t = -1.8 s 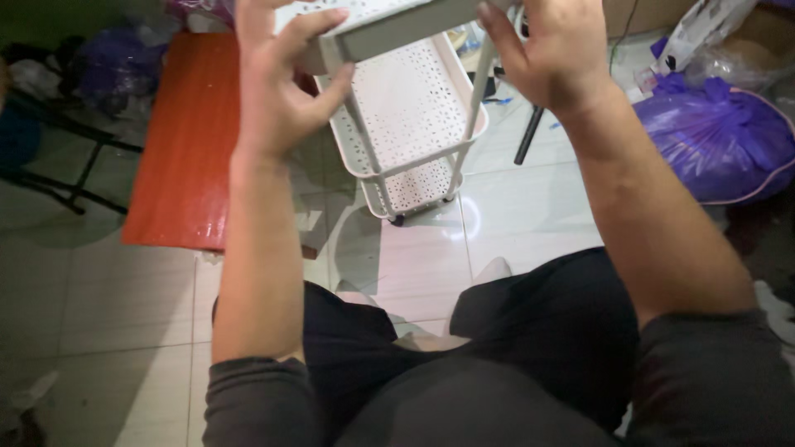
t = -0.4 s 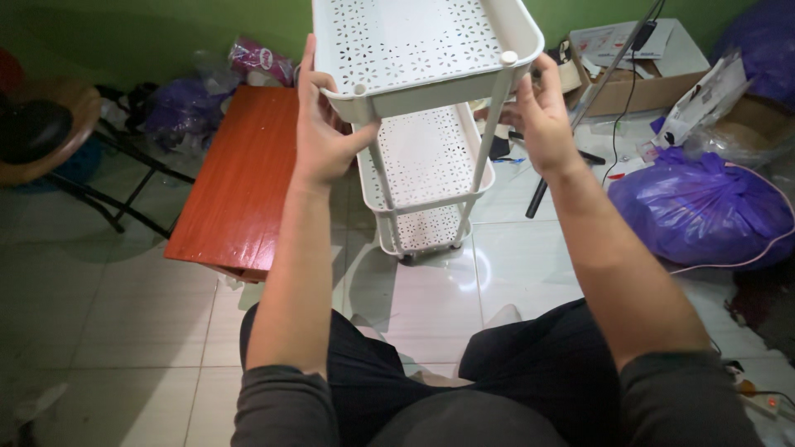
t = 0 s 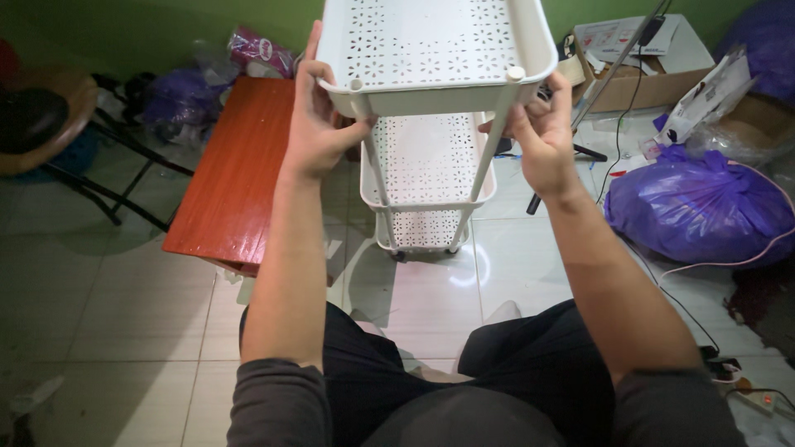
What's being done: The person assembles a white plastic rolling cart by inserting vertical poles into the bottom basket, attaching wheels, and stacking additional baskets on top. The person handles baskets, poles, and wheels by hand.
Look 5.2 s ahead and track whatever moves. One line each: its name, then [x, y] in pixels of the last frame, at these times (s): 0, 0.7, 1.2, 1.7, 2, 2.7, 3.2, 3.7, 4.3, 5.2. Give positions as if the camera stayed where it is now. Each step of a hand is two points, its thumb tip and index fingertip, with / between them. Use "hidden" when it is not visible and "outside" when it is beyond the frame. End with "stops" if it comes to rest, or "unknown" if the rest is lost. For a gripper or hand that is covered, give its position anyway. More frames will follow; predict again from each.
left hand: [372, 122]/[335, 80] [439, 106]/[439, 52] [488, 97]/[530, 56] [487, 91]/[529, 51] [485, 88]/[526, 49] [430, 71]/[437, 46] [369, 95]/[368, 65] [368, 100]/[370, 67] [375, 96]/[375, 69] [312, 100]/[307, 83]
right hand: [515, 105]/[533, 65] [521, 110]/[511, 95] [518, 108]/[485, 119] [520, 106]/[490, 123] [519, 104]/[490, 125] [542, 118]/[543, 115] [380, 138]/[383, 126] [379, 108]/[364, 123] [383, 109]/[365, 121] [410, 195]/[414, 180]

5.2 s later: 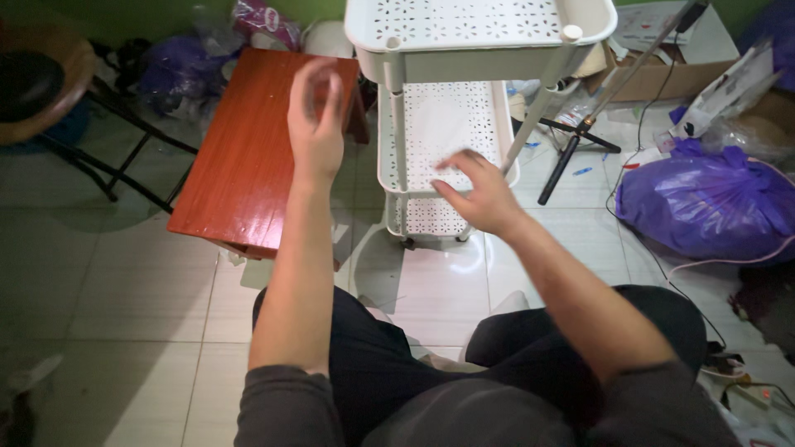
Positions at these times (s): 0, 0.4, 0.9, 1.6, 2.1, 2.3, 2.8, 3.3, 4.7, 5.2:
white perforated plastic basket: [475, 27] [475, 27] [461, 56] [472, 64] [451, 67] [451, 67] [450, 71] [486, 62] [550, 87] [573, 87]
white plastic rolling cart: [445, 149] [445, 149] [446, 153] [449, 163] [445, 163] [445, 163] [456, 153] [469, 142] [468, 143] [493, 164]
white plastic pole: hidden hidden hidden hidden hidden hidden [565, 78] [596, 124] [543, 166] [475, 169]
white plastic pole: [524, 130] [524, 130] [523, 143] [468, 167] [442, 173] [442, 173] [416, 160] [364, 109] [387, 64] [431, 64]
left hand: [339, 81]/[334, 62] [391, 179]/[368, 145] [395, 185]/[388, 180] [394, 182]/[358, 158] [414, 207]/[397, 201] [477, 259]/[475, 242] [454, 229]/[465, 224] [406, 191]/[417, 194] [472, 202]/[464, 189] [437, 177]/[436, 160]
right hand: [435, 185]/[440, 169] [521, 186]/[520, 172] [508, 200]/[507, 193] [464, 233]/[464, 224] [525, 168]/[517, 150] [537, 155]/[528, 127] [530, 155]/[531, 144] [517, 188]/[510, 182] [532, 191]/[525, 187] [483, 214]/[491, 214]

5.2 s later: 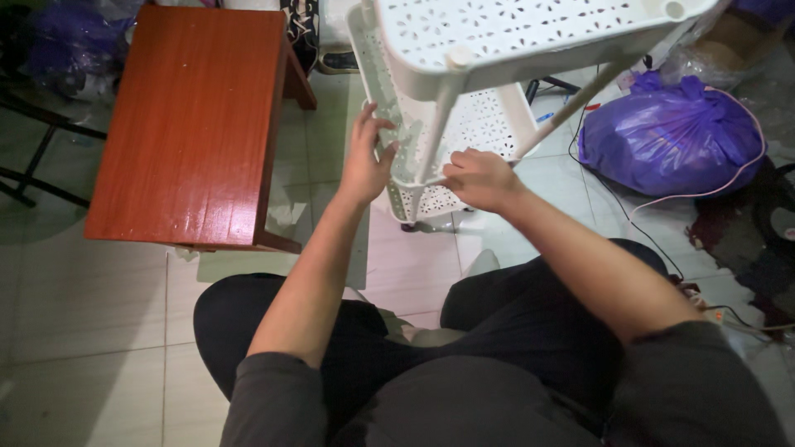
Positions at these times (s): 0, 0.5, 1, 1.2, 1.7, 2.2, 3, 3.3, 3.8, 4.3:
white perforated plastic basket: [534, 31] [513, 22] [522, 7] outside outside [532, 2] [572, 26] [562, 26] [564, 35] [555, 44]
white plastic pole: [581, 99] [581, 99] [581, 99] [581, 99] [581, 99] [581, 99] [573, 126] [566, 126] stops
white plastic pole: [435, 134] [404, 129] [410, 145] [407, 142] [411, 145] [413, 156] [425, 173] stops
left hand: [394, 147]/[391, 128] [340, 97]/[324, 69] [420, 81]/[428, 22] [414, 79]/[429, 32] [402, 68]/[426, 30] [412, 63]/[425, 23] [490, 79]/[481, 24] [550, 56]/[525, 40] [546, 46]/[525, 32] [539, 41]/[525, 29]
right hand: [448, 182]/[456, 182] [413, 184]/[419, 153] [442, 90]/[399, 75] [434, 89]/[395, 85] [432, 82]/[404, 86] [426, 112]/[411, 106] [634, 58]/[580, 59] [628, 62]/[572, 65] [635, 62]/[562, 75] [636, 65]/[563, 90]

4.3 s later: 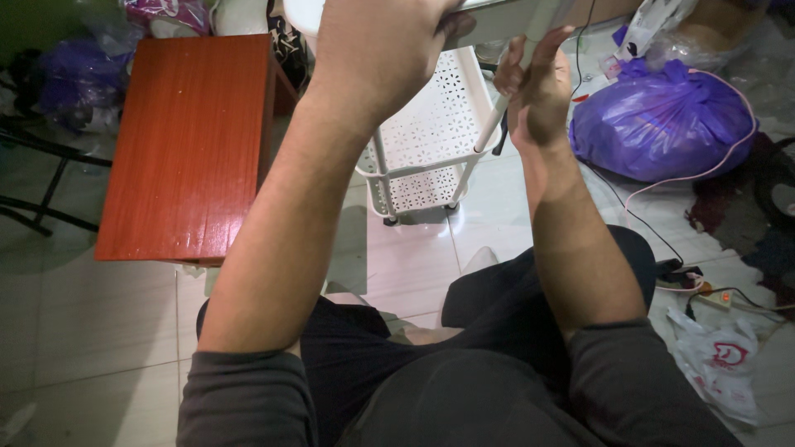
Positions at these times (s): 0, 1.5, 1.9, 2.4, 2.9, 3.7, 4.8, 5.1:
white perforated plastic basket: [478, 12] outside outside outside [340, 2] [136, 135] [183, 157] [166, 153]
white plastic pole: [504, 97] [589, 84] [578, 77] [570, 74] [527, 58] [292, 176] [182, 147] [104, 150]
left hand: [467, 13]/[455, 4] outside outside outside outside [75, 216]/[47, 180] [167, 208]/[139, 198] [151, 170]/[183, 162]
right hand: [571, 34]/[514, 66] outside outside outside outside [240, 159]/[250, 120] [213, 161]/[212, 148] [221, 209]/[198, 214]

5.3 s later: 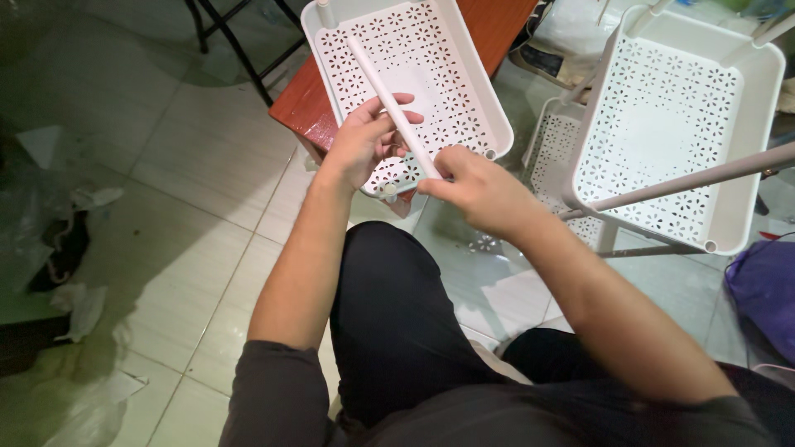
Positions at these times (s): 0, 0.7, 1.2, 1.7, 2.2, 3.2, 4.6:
white perforated plastic basket: [407, 84] [408, 84] [420, 85] [418, 66] [421, 13] outside outside
white plastic pole: [393, 109] [374, 96] outside stops
white plastic pole: [696, 180] [696, 180] [696, 180] [696, 180] [696, 180] [649, 178] [602, 102]
left hand: [396, 111]/[409, 97] [381, 96]/[366, 82] [371, 102]/[352, 69] [381, 113]/[358, 94] [400, 58]/[376, 40] [593, 215]/[611, 191] [598, 192]/[595, 179]
right hand: [437, 197]/[420, 188] [442, 189]/[423, 173] [466, 186]/[444, 174] [498, 176]/[482, 136] [503, 251]/[492, 238] [597, 228]/[593, 218] [593, 213]/[601, 191]

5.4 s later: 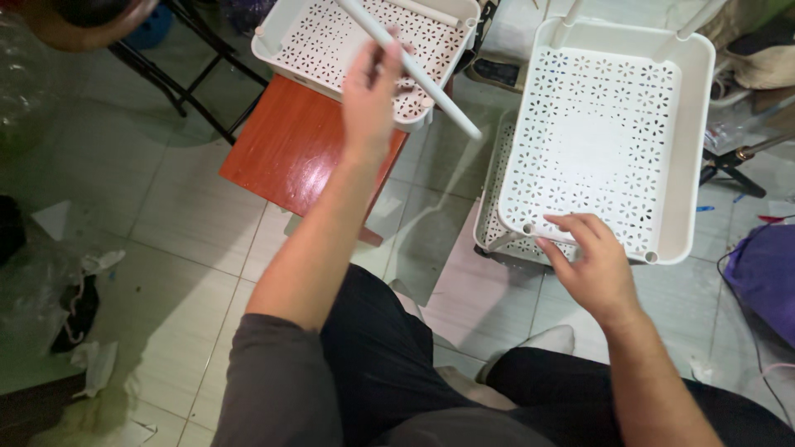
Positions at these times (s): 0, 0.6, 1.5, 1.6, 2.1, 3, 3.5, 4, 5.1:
white plastic rolling cart: [602, 143] [602, 140] [594, 167] [589, 179] [586, 205] stops
white plastic pole: [407, 62] [374, 64] [394, 81] stops
white plastic pole: [573, 12] [573, 12] [573, 12] [573, 12] [574, 34] [582, 35] [608, 4] [461, 26] [352, 71]
left hand: [395, 49]/[401, 36] [382, 78]/[391, 72] [442, 81]/[451, 64] [477, 84]/[485, 54] [569, 50]/[568, 5] [582, 37]/[579, 13] outside [437, 31]/[442, 15] [441, 55]/[452, 44]
right hand: [541, 242]/[547, 223] [545, 244]/[540, 231] [537, 279]/[527, 268] [532, 293]/[521, 282] [533, 280]/[530, 251] [534, 229]/[547, 186] [535, 230]/[547, 188] stops

